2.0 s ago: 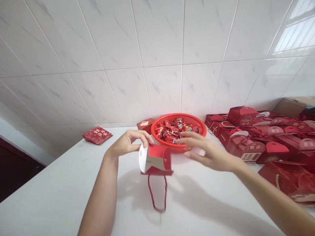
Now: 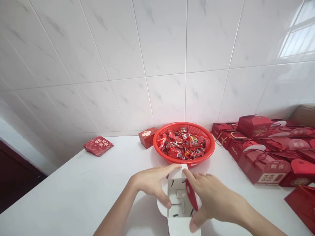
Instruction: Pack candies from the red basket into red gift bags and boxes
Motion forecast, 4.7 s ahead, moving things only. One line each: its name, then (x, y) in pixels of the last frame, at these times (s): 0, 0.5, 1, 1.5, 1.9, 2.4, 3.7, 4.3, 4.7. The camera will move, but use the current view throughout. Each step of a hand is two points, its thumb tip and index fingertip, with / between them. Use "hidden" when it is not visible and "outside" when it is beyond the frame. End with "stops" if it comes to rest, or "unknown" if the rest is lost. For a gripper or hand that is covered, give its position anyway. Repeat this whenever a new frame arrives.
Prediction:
red gift box with cord handles: (179, 200) (175, 191) (176, 190) (180, 191) (182, 186) stops
left hand: (171, 214)/(183, 166) (167, 203)/(177, 166) (170, 195)/(177, 166) (172, 194)/(179, 169) (169, 155)/(170, 152) (185, 133)/(183, 134) (189, 125)/(188, 125) (189, 135)/(185, 134) (192, 125)/(194, 127)
right hand: (192, 232)/(181, 176) (191, 217)/(183, 171) (188, 212)/(178, 184) (196, 214)/(197, 183) (192, 199)/(196, 175) (186, 135)/(185, 136) (189, 131)/(193, 132) (197, 126)/(202, 133) (196, 126)/(201, 133)

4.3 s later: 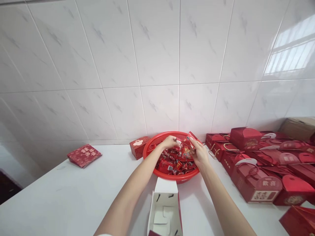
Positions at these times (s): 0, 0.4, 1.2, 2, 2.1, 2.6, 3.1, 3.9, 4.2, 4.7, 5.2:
red gift box with cord handles: (165, 212) (165, 212) (165, 212) outside outside outside outside outside outside outside outside
handful of red wrapped candies: (188, 146) (187, 144) (185, 144) (168, 192) (167, 195) (161, 230) (161, 230) (160, 235) outside hidden hidden
left hand: (181, 146)/(178, 145) (184, 136)/(186, 138) (176, 143)/(177, 145) (147, 201)/(156, 200) (143, 202)/(154, 203) (147, 202)/(152, 204) (146, 224)/(151, 210) outside/(148, 228) outside outside/(165, 224) outside/(171, 221)
right hand: (189, 138)/(194, 145) (187, 138)/(193, 145) (185, 138)/(190, 143) (168, 203)/(175, 196) (166, 204)/(167, 194) (157, 191)/(160, 192) outside/(187, 221) (175, 210)/(171, 203) (180, 199)/(179, 196) (181, 210)/(182, 209) (183, 214)/(184, 215)

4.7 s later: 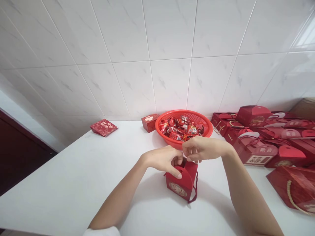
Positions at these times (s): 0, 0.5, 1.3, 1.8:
red gift box with cord handles: (181, 180) (181, 179) (173, 166) (174, 165)
left hand: (181, 180)/(177, 168) (182, 180)/(181, 168) (177, 164)/(166, 156) (183, 148)/(181, 144)
right hand: (190, 159)/(191, 159) (191, 163)/(192, 164) (186, 165)/(185, 165) (181, 145)/(182, 144)

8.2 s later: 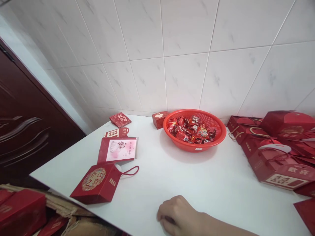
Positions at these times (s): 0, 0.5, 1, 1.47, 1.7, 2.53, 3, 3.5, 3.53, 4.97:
red gift box with cord handles: hidden hidden (140, 140) (154, 129) (152, 130) (172, 150) (186, 162) (187, 162) (187, 162) (182, 174)
red gift box with round gold emblem: (97, 184) (97, 184) (97, 184) (157, 152) (158, 154) (156, 149) stops
red gift box with beige cord: hidden hidden (119, 147) (134, 147) (133, 146) (131, 143) stops
right hand: (166, 223)/(158, 226) (160, 227)/(152, 228) (162, 213)/(154, 213) (163, 170)/(158, 161) (163, 152)/(163, 152) (191, 145)/(196, 143) (203, 144)/(207, 155) (193, 146)/(197, 154) (193, 146)/(197, 154) (189, 174)/(193, 173)

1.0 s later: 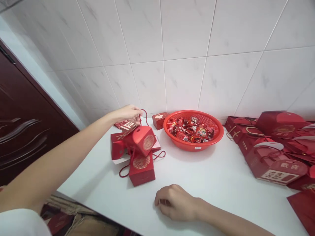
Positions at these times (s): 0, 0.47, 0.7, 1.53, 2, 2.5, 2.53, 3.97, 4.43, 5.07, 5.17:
red gift box with cord handles: (142, 140) (155, 129) (154, 130) (173, 147) (187, 159) (186, 160) (186, 160) (182, 172) (181, 168) (177, 168) (177, 168)
red gift box with round gold emblem: (142, 168) (158, 151) (159, 153) (158, 148) stops
red gift box with beige cord: (121, 147) (135, 147) (135, 146) (133, 143) stops
left hand: (147, 117)/(142, 117) (158, 115)/(154, 118) (160, 112)/(156, 117) (173, 105)/(170, 117) (185, 136)/(175, 141) (176, 163)/(185, 153) (175, 162)/(184, 153) (181, 153)/(183, 156) (171, 176)/(184, 152) (174, 126)/(178, 126) (178, 127)/(182, 126)
right hand: (163, 209)/(155, 210) (164, 168)/(159, 160) (164, 151)/(164, 151) (190, 143)/(195, 141) (202, 142)/(206, 152) (193, 144)/(196, 152) (193, 144)/(196, 152) (189, 170)/(193, 169) (196, 173)/(189, 162) (187, 129)/(191, 127) (191, 124)/(196, 124)

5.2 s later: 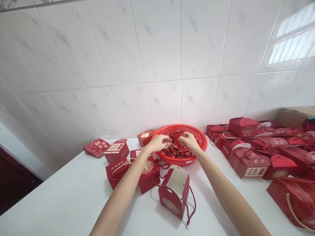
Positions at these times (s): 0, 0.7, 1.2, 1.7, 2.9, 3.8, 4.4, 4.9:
handful of red wrapped candies: (180, 138) (186, 139) (189, 134) stops
left hand: (168, 145)/(171, 142) (180, 138)/(183, 134) (174, 149)/(180, 144) (174, 143)/(175, 145) (175, 146)/(177, 146) (181, 145)/(183, 142) (175, 142)/(177, 139) (171, 141)/(175, 140)
right hand: (180, 139)/(184, 139) (184, 132)/(184, 133) (186, 134)/(190, 131) stops

